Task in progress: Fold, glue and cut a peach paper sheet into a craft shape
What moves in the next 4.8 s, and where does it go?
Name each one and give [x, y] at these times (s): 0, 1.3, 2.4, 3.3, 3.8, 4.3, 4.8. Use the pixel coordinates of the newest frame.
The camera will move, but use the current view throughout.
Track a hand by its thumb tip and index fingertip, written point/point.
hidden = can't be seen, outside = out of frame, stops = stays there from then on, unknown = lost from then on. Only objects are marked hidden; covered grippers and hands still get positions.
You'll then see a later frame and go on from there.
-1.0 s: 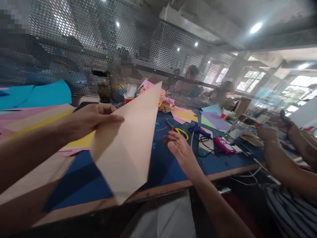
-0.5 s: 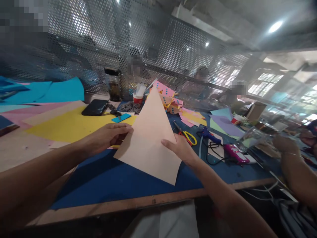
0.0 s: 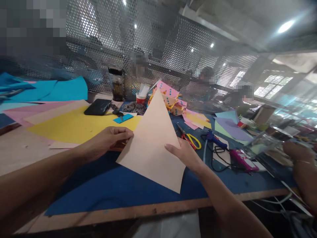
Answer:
folded peach paper sheet: [154, 145] [150, 156] [145, 154] [153, 165] [150, 166] [154, 168] [154, 169]
left hand: [135, 134]/[132, 139] [133, 131]/[128, 139] [134, 135]/[130, 135] [138, 147]/[139, 146] [138, 145]/[136, 145] [123, 190]/[138, 173] [115, 179]/[135, 175]
right hand: [166, 145]/[164, 144] [167, 143]/[170, 152] [175, 151]/[172, 146] [189, 172]/[185, 165] [191, 182]/[182, 176] [192, 185]/[184, 176] [193, 184]/[186, 177]

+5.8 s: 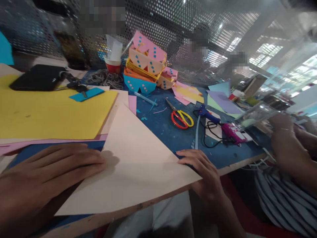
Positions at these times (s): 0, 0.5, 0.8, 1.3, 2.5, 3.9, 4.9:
folded peach paper sheet: [133, 159] [135, 158] [133, 158] [134, 158] [134, 156] [139, 142] [138, 143]
right hand: [189, 167]/[180, 163] [191, 169]/[182, 164] [189, 169]/[182, 165] [187, 166]/[182, 165] [184, 164]/[182, 164] [180, 157]/[183, 160] [180, 158]/[184, 161]

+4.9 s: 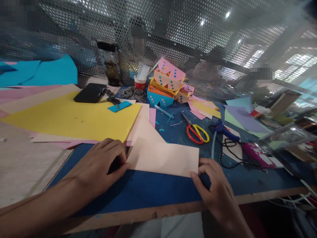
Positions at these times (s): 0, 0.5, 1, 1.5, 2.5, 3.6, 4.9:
left hand: [127, 161]/[122, 163] [128, 167]/[144, 165] [128, 186]/[149, 170] [127, 200]/[148, 176] [131, 208]/[152, 177] [147, 225]/[161, 170] [146, 222]/[159, 173]

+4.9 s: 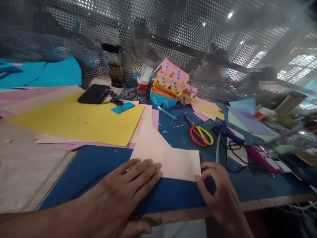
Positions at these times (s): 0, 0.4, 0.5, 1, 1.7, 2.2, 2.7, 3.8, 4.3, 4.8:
folded peach paper sheet: [159, 155] [159, 155] [159, 155] [159, 155] [160, 153] [160, 153] [159, 152] [159, 157] [162, 159] [160, 147]
left hand: [151, 229]/[163, 177] [152, 228]/[164, 177] [152, 227]/[164, 177] [153, 220]/[165, 179] [153, 219]/[167, 180] [150, 215]/[166, 180] [150, 213]/[168, 179] [117, 196]/[131, 172] [144, 178]/[148, 179] [158, 171]/[157, 173]
right hand: [199, 176]/[204, 181] [199, 176]/[203, 180] [199, 175]/[203, 179] [202, 175]/[207, 171] [167, 200]/[165, 177] [184, 193]/[178, 180] [206, 192]/[199, 183] [207, 192]/[200, 186] [207, 187]/[201, 185] [168, 172]/[167, 170]

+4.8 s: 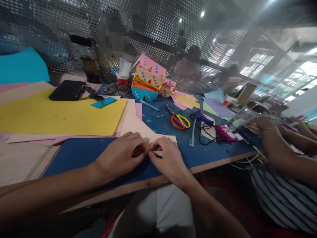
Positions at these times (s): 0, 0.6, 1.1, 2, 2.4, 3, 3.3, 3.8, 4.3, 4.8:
folded peach paper sheet: [144, 132] [141, 130] [147, 136] [144, 139] [141, 140] [139, 140] [140, 132] [144, 133] [147, 136] [147, 139]
left hand: [144, 151]/[143, 153] [148, 150]/[145, 150] [149, 149]/[145, 150] [126, 148]/[133, 147] [120, 150]/[128, 147] [131, 149]/[129, 151] [142, 150]/[141, 148] [142, 150]/[143, 143] stops
right hand: [153, 152]/[152, 150] [159, 154]/[153, 150] [171, 155]/[163, 150] [182, 156]/[174, 150] [183, 156]/[174, 150] [159, 152]/[154, 148] [151, 152]/[149, 148] [160, 155]/[153, 148] [172, 156]/[163, 149] [183, 156]/[172, 149]

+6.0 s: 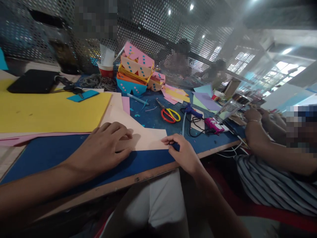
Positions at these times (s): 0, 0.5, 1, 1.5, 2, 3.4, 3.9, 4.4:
folded peach paper sheet: [135, 134] [135, 134] [137, 133] [135, 135] [131, 136] [126, 133] stops
left hand: [131, 144]/[131, 137] [130, 145]/[131, 137] [137, 145]/[132, 137] [126, 146]/[130, 138] [110, 147]/[124, 139] [118, 148]/[123, 138] [115, 149]/[123, 139] [113, 148]/[123, 138]
right hand: [172, 148]/[163, 142] [173, 149]/[162, 141] [174, 148]/[163, 142] [174, 148]/[163, 142] [174, 149]/[162, 142] [138, 148]/[134, 141] [151, 149]/[142, 141] [167, 149]/[159, 140]

